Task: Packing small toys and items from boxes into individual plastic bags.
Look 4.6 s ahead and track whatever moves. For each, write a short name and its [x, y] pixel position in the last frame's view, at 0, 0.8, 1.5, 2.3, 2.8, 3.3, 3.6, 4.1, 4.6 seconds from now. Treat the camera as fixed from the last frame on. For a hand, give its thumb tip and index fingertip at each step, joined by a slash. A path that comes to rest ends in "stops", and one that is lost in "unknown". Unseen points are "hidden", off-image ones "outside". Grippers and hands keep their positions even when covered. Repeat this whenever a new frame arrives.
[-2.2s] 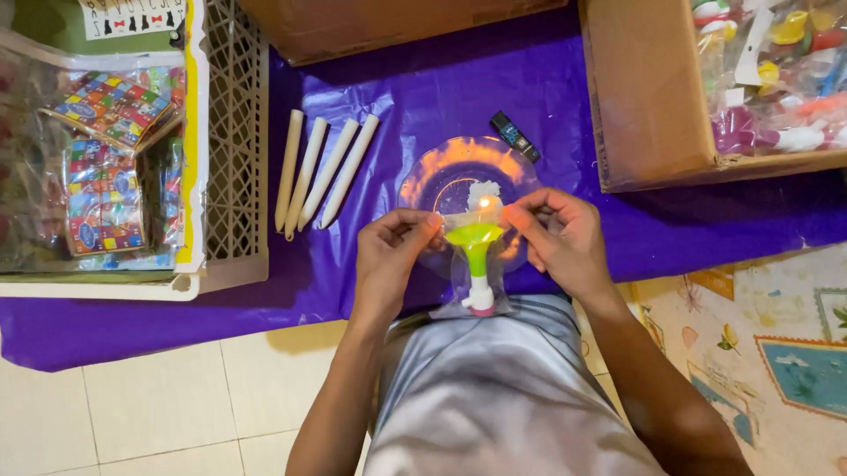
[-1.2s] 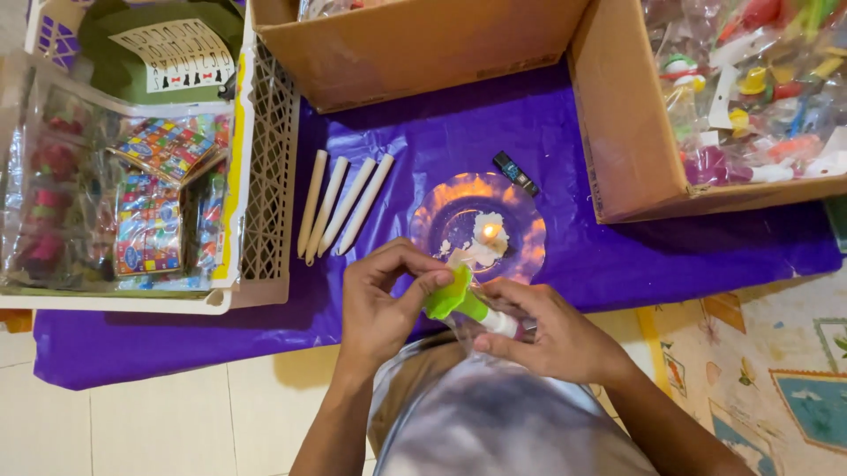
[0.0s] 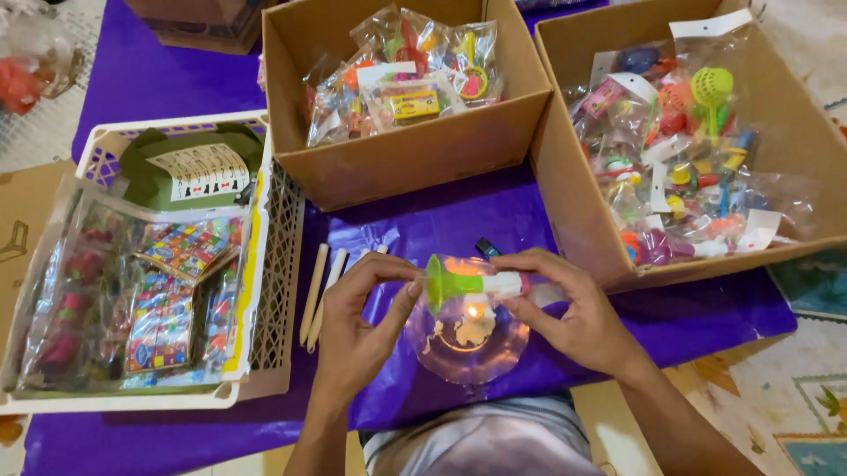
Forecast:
bagged green and white toy trumpet: [470, 283] [437, 59] [510, 77] stops
left hand: [421, 282]/[425, 279] [420, 62]/[415, 38] [455, 107]/[455, 100] [635, 181]/[636, 168] [689, 181]/[742, 161] [742, 177]/[746, 173] [718, 142]/[715, 137] [628, 137]/[632, 143] [626, 140]/[619, 144]
right hand: [504, 298]/[491, 267] [459, 68]/[462, 23] [513, 137]/[517, 98] [840, 189]/[806, 163] [824, 172]/[814, 160] [811, 171]/[811, 158] [832, 167]/outside [738, 215]/[743, 194] [643, 264]/[633, 249]

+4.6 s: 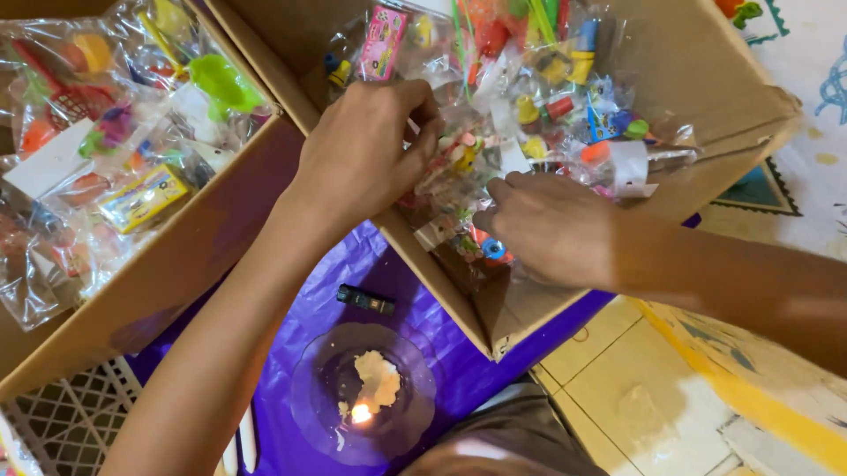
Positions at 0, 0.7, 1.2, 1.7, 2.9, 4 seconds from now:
bagged orange toy camera with blue lens: [490, 245] [486, 245] [502, 241] [501, 212] [470, 240] [29, 259]
left hand: [428, 125]/[424, 132] [426, 125]/[414, 141] [442, 127]/[415, 90] [451, 198]/[460, 191] [402, 213]/[402, 223] [68, 346]/[12, 327]
right hand: [523, 250]/[508, 231] [527, 219]/[490, 222] [521, 243]/[498, 228] [552, 235]/[530, 187] [499, 229]/[492, 200] [157, 282]/[89, 240]

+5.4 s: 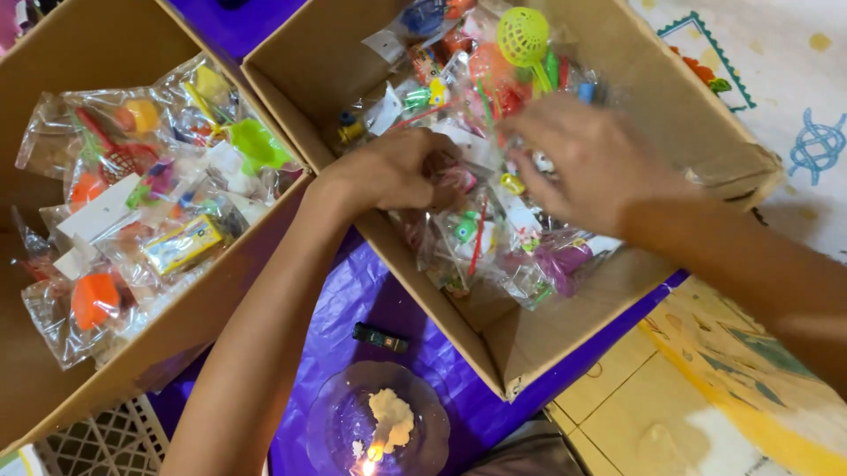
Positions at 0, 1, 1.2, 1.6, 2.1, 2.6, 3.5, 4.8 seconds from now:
bagged orange toy camera with green lens: hidden [446, 42] [446, 42] [453, 32] [478, 35] [467, 64] [464, 113] [133, 216]
bagged pink toy box: [453, 177] [438, 228] [438, 232] stops
left hand: [455, 205]/[456, 171] [423, 180]/[421, 172] [419, 179]/[422, 169] [420, 159]/[450, 163] [422, 118]/[422, 80] [432, 73]/[419, 85] [428, 69]/[442, 75] [161, 269]/[146, 268]
right hand: [516, 160]/[508, 139] [458, 63]/[490, 3] [471, 57]/[486, 22] [499, 24]/outside [489, 66]/[484, 23] [490, 108]/[481, 60] [496, 67]/[488, 53] [280, 178]/[241, 164]

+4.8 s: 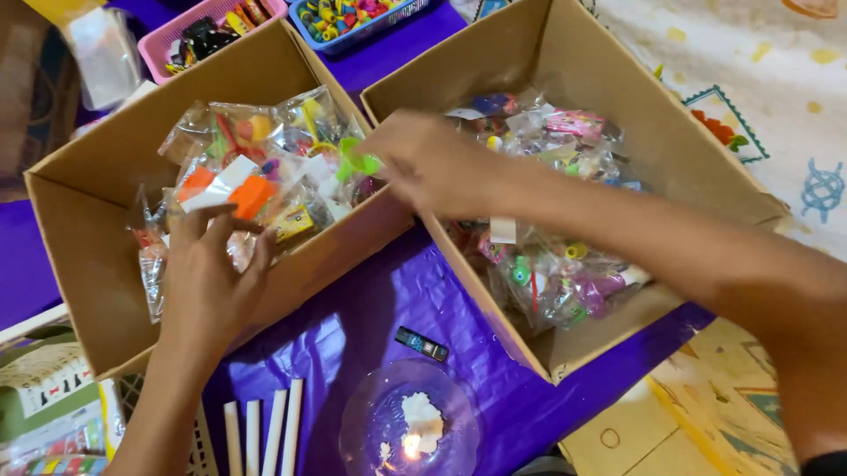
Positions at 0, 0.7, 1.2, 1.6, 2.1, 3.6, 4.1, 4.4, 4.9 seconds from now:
bagged blue toy strainer with orange pieces: [492, 104] [500, 97] [497, 117] [502, 134] [493, 134] [454, 185] outside outside outside
left hand: [271, 235]/[257, 235] [476, 132]/[469, 117] [464, 171]/[460, 169] [500, 112]/[478, 87] [478, 108]/[464, 102] [388, 175]/[407, 173] outside outside outside
right hand: [384, 173]/[358, 158] [559, 126]/[560, 72] [535, 102]/[529, 92] [543, 68]/[525, 60] [540, 56]/[539, 59] [481, 134]/[505, 130] [403, 437]/[397, 431] outside outside

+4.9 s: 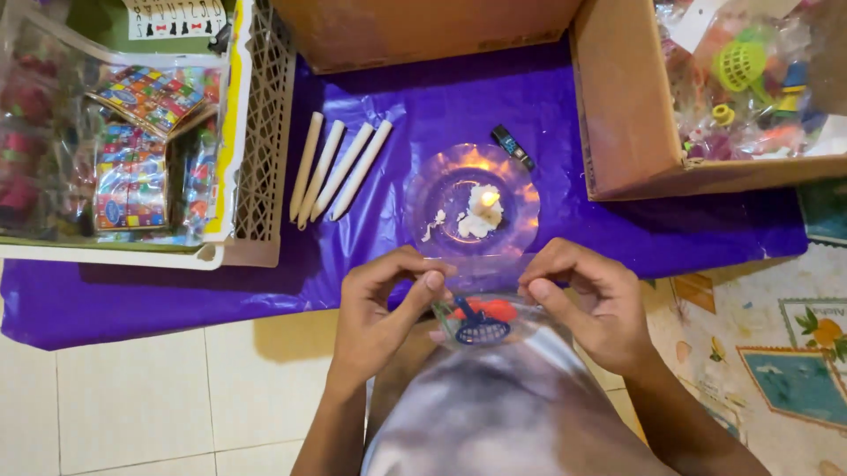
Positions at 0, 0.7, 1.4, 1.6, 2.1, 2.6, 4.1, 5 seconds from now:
bagged blue toy strainer with orange pieces: [482, 319] [483, 309] [484, 294] [476, 296] [476, 295] [464, 306] [469, 291] [481, 274]
left hand: [442, 279]/[451, 274] [449, 263]/[454, 276] [467, 279]/[461, 238] [457, 272]/[449, 230] [448, 262]/[451, 253] [437, 258]/[436, 260] [434, 264]/[437, 254] [455, 270]/[461, 260]
right hand: [533, 282]/[522, 283] [535, 264]/[529, 271] [533, 254]/[520, 263] [530, 256]/[518, 257] [509, 273]/[504, 261] [514, 275]/[508, 278] [518, 268]/[511, 259] [518, 277]/[522, 262]

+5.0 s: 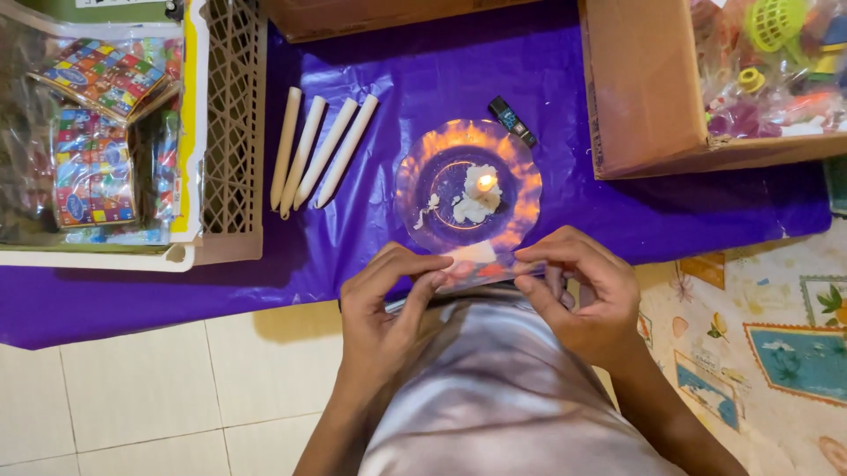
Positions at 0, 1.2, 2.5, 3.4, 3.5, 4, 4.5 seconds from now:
left hand: [445, 269]/[451, 258] [474, 278]/[463, 263] [466, 267]/[461, 265] [466, 285]/[456, 269] [465, 284]/[455, 273] [472, 287]/[464, 274] [479, 287]/[471, 279]
right hand: [515, 272]/[519, 255] [498, 287]/[499, 257] [518, 288]/[520, 288] [516, 285]/[518, 277] [516, 283]/[518, 278] [510, 306]/[514, 263] [476, 295]/[480, 293]

